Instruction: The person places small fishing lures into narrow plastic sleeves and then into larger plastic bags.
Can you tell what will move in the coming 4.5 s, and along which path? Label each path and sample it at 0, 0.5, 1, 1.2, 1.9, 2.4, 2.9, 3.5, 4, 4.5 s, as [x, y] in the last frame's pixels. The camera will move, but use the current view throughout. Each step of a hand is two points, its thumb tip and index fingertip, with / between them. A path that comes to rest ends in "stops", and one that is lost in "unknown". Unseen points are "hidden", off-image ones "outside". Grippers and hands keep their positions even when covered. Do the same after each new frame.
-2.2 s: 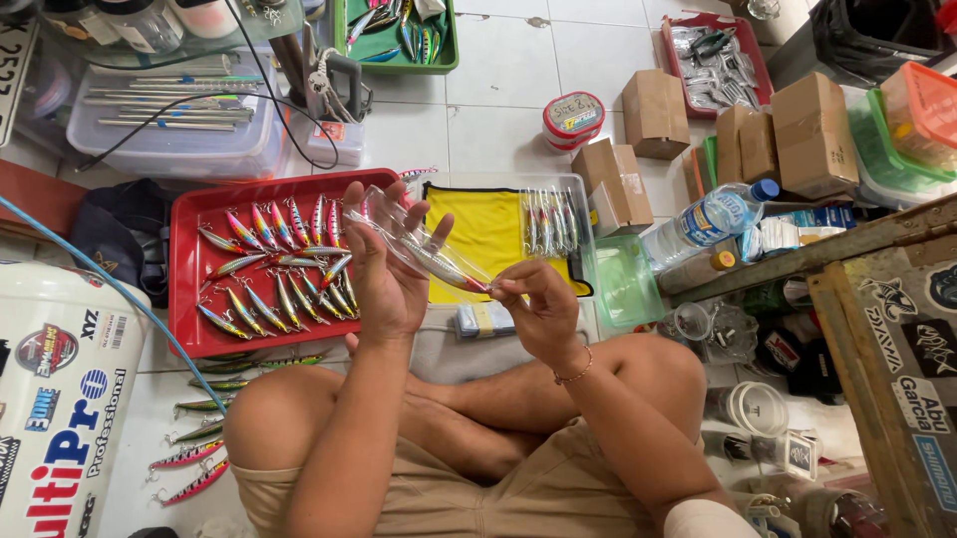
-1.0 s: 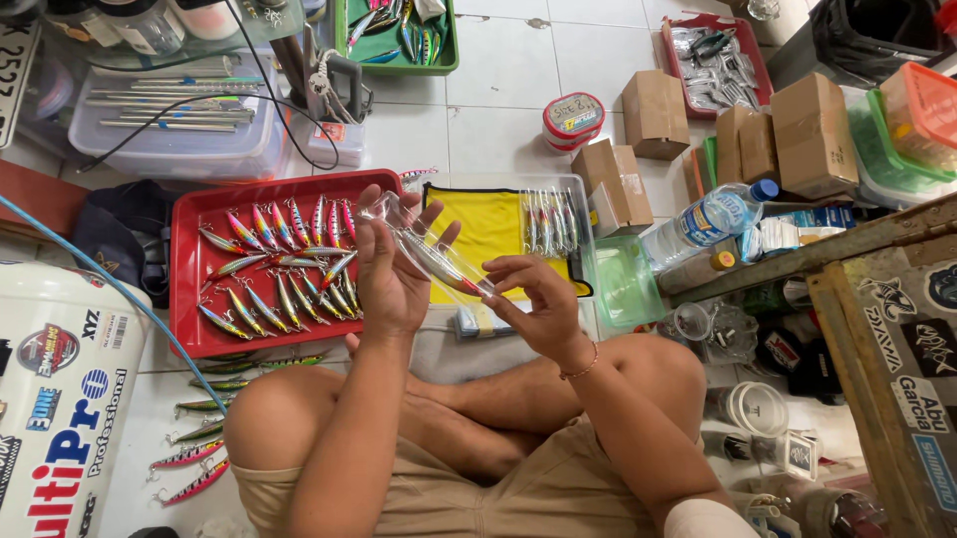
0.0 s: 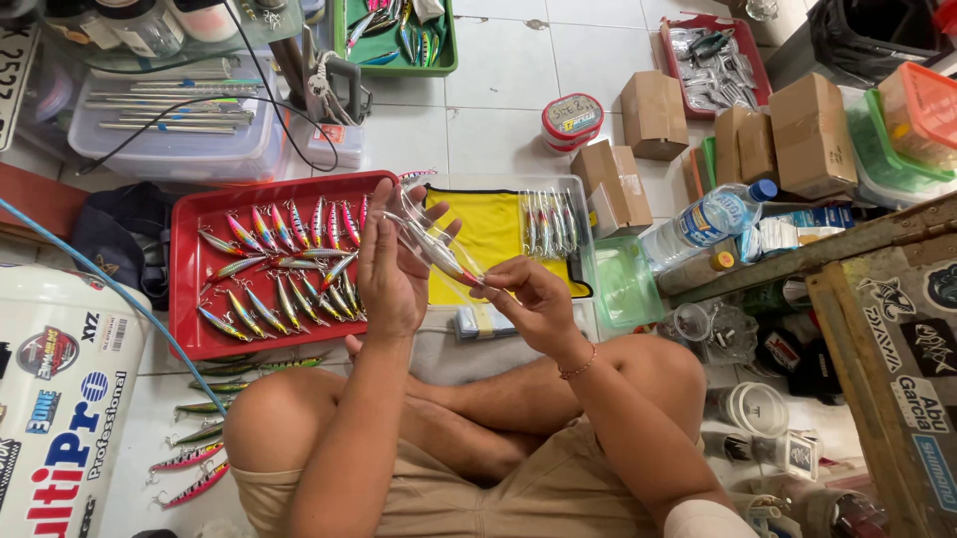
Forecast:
red-headed silver lure in clear sleeve: [441, 256] [434, 253] [440, 255] [440, 254] [444, 258] [441, 255] [442, 239] [497, 245] [497, 271] [505, 256]
left hand: [381, 224]/[381, 183] [362, 222]/[368, 176] [374, 225]/[392, 183] [375, 226]/[394, 185] [385, 227]/[402, 189] [391, 229]/[406, 189] [398, 223]/[401, 212] [464, 244]/[462, 242] [499, 258]/[505, 250] [514, 278]/[512, 266]
right hand: [487, 293]/[486, 280] [481, 295]/[474, 278] [485, 291]/[485, 270] [487, 290]/[484, 270] [487, 296]/[493, 286] [490, 289]/[503, 283] [518, 251]/[521, 226] [541, 230]/[537, 219] [510, 244]/[507, 231] [514, 237]/[510, 223]

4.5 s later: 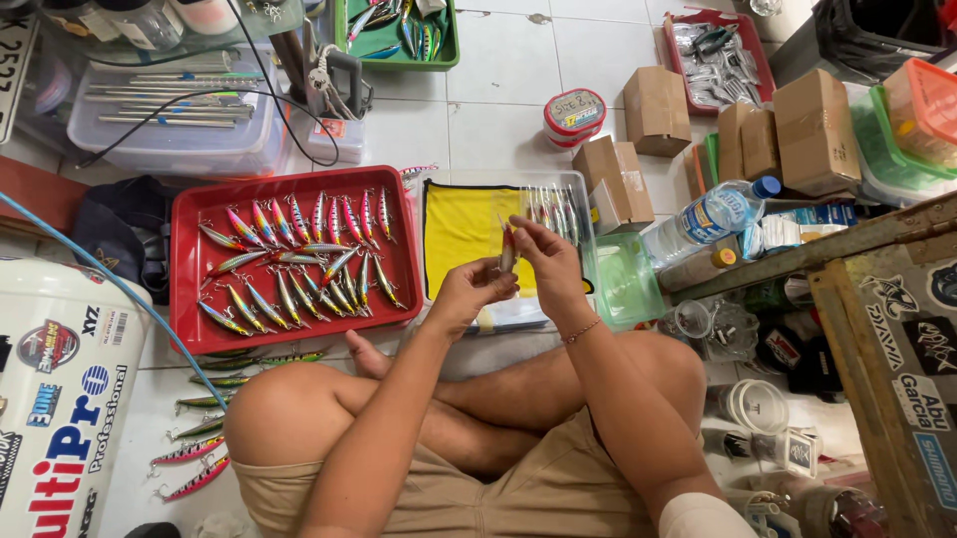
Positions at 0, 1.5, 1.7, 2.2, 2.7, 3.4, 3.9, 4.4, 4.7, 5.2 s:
red-headed silver lure in clear sleeve: [507, 251] [505, 248] [497, 240] [554, 199] [518, 218] stops
left hand: [516, 274]/[513, 262] [512, 256]/[520, 246] [505, 252]/[511, 243] [509, 326]/[499, 298] [509, 327]/[501, 298] [500, 321]/[489, 281] [485, 247]/[510, 238] [491, 249]/[519, 243] [505, 272]/[498, 239] [503, 252]/[525, 238]
right hand: [516, 232]/[511, 219] [514, 232]/[509, 224] [502, 243]/[501, 234] [544, 201]/[551, 202] [517, 241]/[520, 232] [560, 244]/[555, 238] [497, 240]/[495, 227] [510, 245]/[507, 240] [504, 254]/[499, 244] [502, 244]/[501, 236]

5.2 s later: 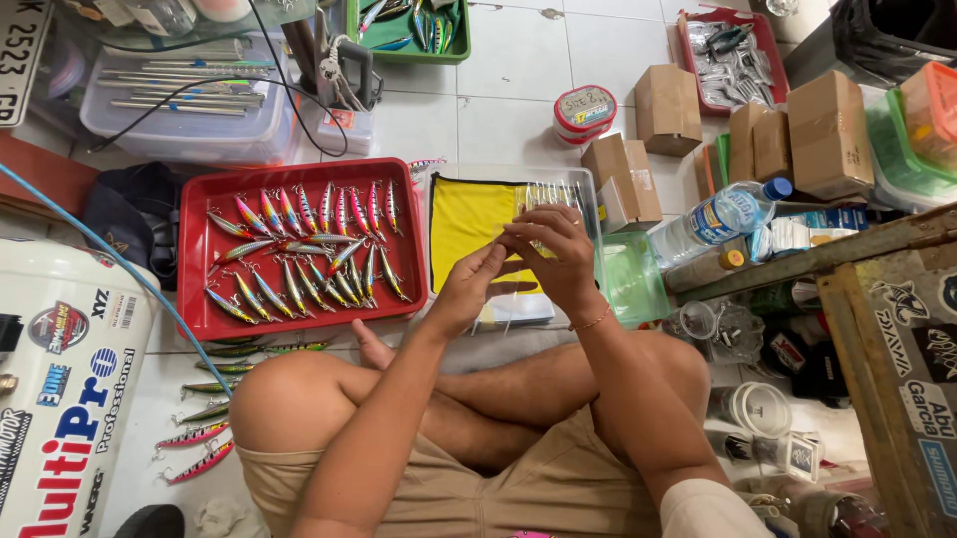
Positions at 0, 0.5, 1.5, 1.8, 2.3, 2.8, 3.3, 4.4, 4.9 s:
narrow clear plastic sleeve: [498, 262] [516, 271] [535, 252] [522, 249] [525, 280] [511, 241] [480, 218] [530, 226] [529, 221]
left hand: [508, 244]/[531, 231] [512, 262]/[538, 262] [519, 267]/[524, 255] [501, 270]/[506, 250] [506, 285]/[518, 272] [481, 256]/[496, 242] [461, 242]/[470, 237] [366, 212]/[366, 204] [311, 260]/[309, 257]
right hand: [508, 236]/[506, 228] [525, 272]/[505, 282] [530, 266]/[533, 258] [529, 151]/[522, 145] [321, 244]/[325, 241] [327, 250]/[332, 248] [339, 234]/[336, 232] [551, 221]/[568, 218] [560, 213]/[576, 207]

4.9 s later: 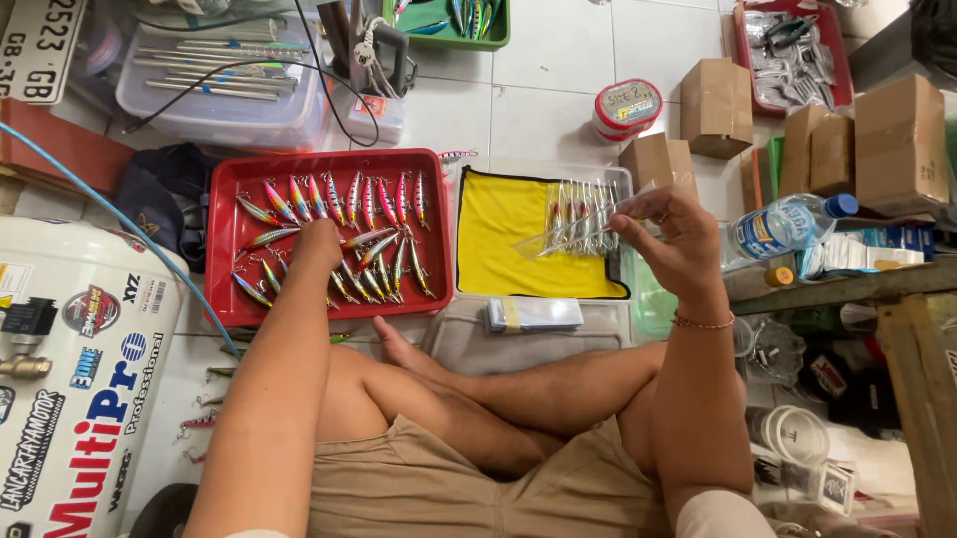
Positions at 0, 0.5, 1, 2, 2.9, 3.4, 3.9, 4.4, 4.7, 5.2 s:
narrow clear plastic sleeve: [577, 227] [578, 233] [570, 238] [580, 234] [612, 219] [585, 227] [529, 229] [471, 186] [459, 171] [460, 175]
red-headed silver lure: [366, 236] [355, 236] [353, 234] [436, 155] [500, 248] [504, 260] [502, 260] [499, 260] [482, 259] [489, 260]
red-headed silver lure: hidden hidden hidden [431, 161] [498, 270] [502, 283] stops
left hand: [341, 247]/[338, 243] [330, 244]/[336, 237] [323, 249]/[325, 243] [393, 174]/[391, 157] [482, 242]/[487, 239] [490, 253]/[490, 248] [509, 214]/[535, 230] [460, 195]/[467, 187] [448, 190]/[463, 176] [452, 190]/[463, 176]
right hand: [612, 221]/[630, 216] [604, 231]/[620, 224] [600, 231]/[614, 223] [612, 225]/[627, 216] [644, 214]/[660, 210] [616, 222]/[633, 214] [538, 227]/[547, 217] [517, 199]/[518, 193] [483, 261]/[484, 258] [491, 265]/[490, 256]

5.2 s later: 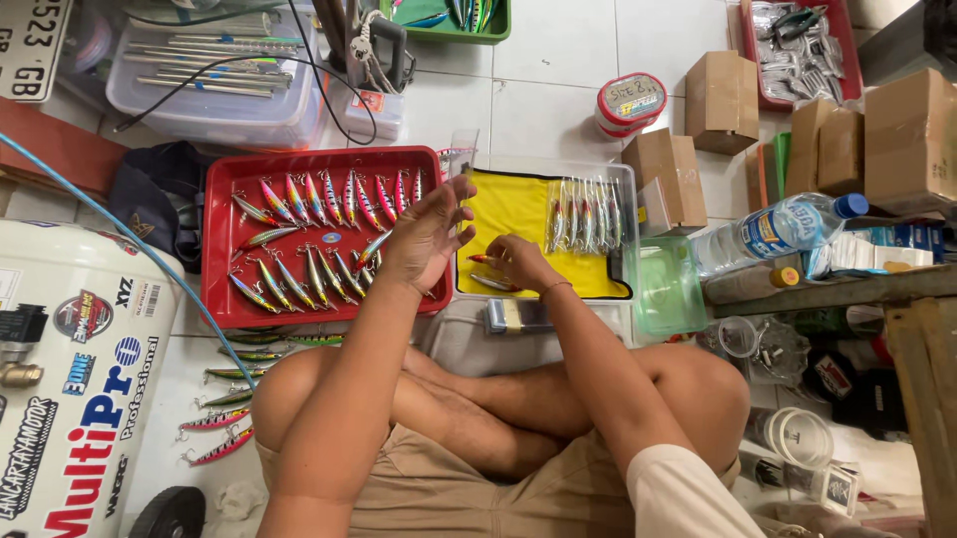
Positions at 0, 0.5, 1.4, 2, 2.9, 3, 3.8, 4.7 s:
narrow clear plastic sleeve: [458, 175] [458, 176] [453, 173] [453, 173] [548, 238] [559, 252] [548, 291] [550, 291]
red-headed silver lure: [487, 260] [521, 242] [522, 249] [518, 246] [770, 221] [794, 270] [653, 274] [649, 279]
left hand: [448, 191]/[460, 176] [450, 193]/[458, 177] [441, 187]/[454, 172] [440, 189]/[452, 173] [537, 242]/[546, 230] [553, 250]/[560, 242] [545, 287]/[554, 271] [544, 288]/[556, 273]
right hand: [490, 264]/[489, 255] [521, 242]/[523, 227] [525, 249]/[533, 239] [521, 246]/[527, 234] [730, 200]/[760, 157] [754, 250]/[792, 212] [639, 267]/[647, 226] [632, 272]/[651, 231]

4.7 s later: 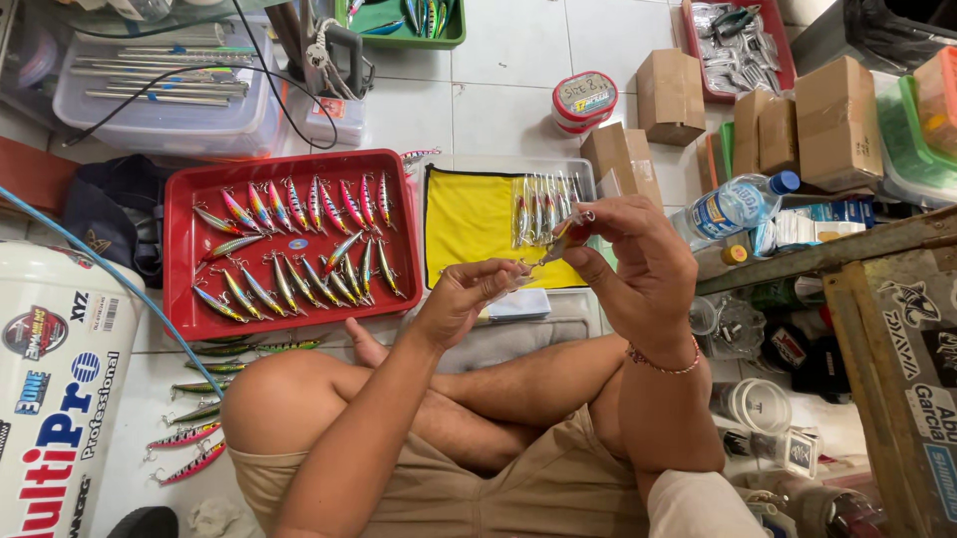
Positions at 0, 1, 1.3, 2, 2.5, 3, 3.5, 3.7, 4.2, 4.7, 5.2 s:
narrow clear plastic sleeve: [508, 279] [508, 283] [506, 282] [503, 281] [508, 276] [490, 275] [492, 290] [499, 299] [506, 295] [507, 291] [501, 289]
red-headed silver lure: [565, 239] [559, 240] [557, 242] [551, 236] [557, 233] [602, 231] [584, 241] [578, 246] [576, 245] [556, 250] [550, 245]
left hand: [502, 277]/[513, 261] [501, 276]/[515, 262] [499, 274]/[512, 259] [498, 273]/[511, 256] [514, 292]/[523, 266] [490, 273]/[494, 249] [497, 281]/[502, 258] [503, 292]/[509, 269] [502, 288]/[514, 268] stops
right hand: [571, 247]/[585, 207] [565, 247]/[575, 211] [569, 246]/[580, 209] [561, 242]/[577, 205] [562, 239]/[579, 204] [610, 244]/[639, 207] [591, 252]/[618, 210] [581, 259]/[606, 219] [581, 258]/[602, 216] [562, 265]/[580, 223] [563, 252]/[564, 214]

